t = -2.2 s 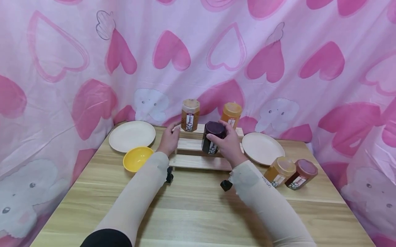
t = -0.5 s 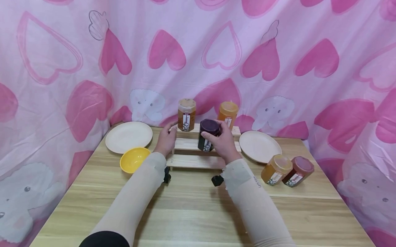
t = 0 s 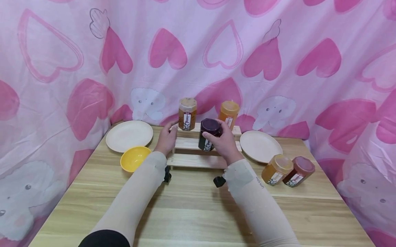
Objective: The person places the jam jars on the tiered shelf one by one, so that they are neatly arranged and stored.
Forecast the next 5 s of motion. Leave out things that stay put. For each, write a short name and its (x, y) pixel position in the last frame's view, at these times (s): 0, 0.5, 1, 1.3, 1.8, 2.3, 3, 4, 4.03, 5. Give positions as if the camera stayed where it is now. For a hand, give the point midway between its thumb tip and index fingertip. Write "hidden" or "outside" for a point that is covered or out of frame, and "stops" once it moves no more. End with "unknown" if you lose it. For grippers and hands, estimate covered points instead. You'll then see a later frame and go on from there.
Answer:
yellow jam jar: (277, 169) (277, 169) (277, 169) (277, 169) (277, 169) (277, 169) (274, 171) (273, 171) (273, 171) (253, 164)
right hand: (209, 126) (222, 134) (263, 144) (283, 148) (287, 152) (285, 155) (282, 159) (278, 161) (278, 161) (257, 154)

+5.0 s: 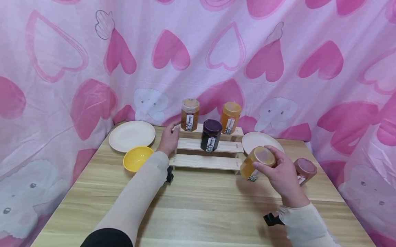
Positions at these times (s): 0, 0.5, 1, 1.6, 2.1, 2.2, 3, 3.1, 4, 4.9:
yellow jam jar: (257, 163) (235, 165) (217, 162) (202, 158) (196, 156) (195, 156) (189, 154) stops
right hand: (259, 155) (235, 157) (216, 152) (201, 149) (193, 146) (192, 146) (186, 144) (186, 144) (186, 142) (219, 146)

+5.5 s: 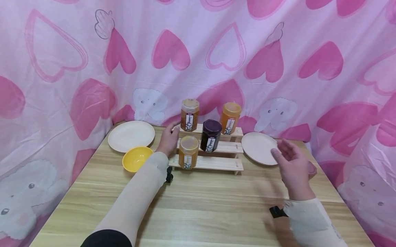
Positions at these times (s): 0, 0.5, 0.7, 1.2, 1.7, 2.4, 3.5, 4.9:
red jam jar: (310, 170) (310, 170) (310, 170) (310, 170) (298, 174) (297, 173) (270, 163) (229, 156)
right hand: (280, 144) (319, 146) (321, 150) (314, 161) (306, 166) (303, 166) (274, 155) (230, 149)

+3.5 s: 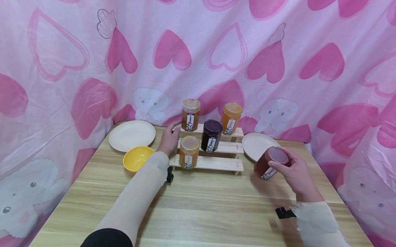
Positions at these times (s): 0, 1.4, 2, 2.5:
red jam jar: (271, 163) (230, 157) stops
right hand: (275, 155) (230, 149) stops

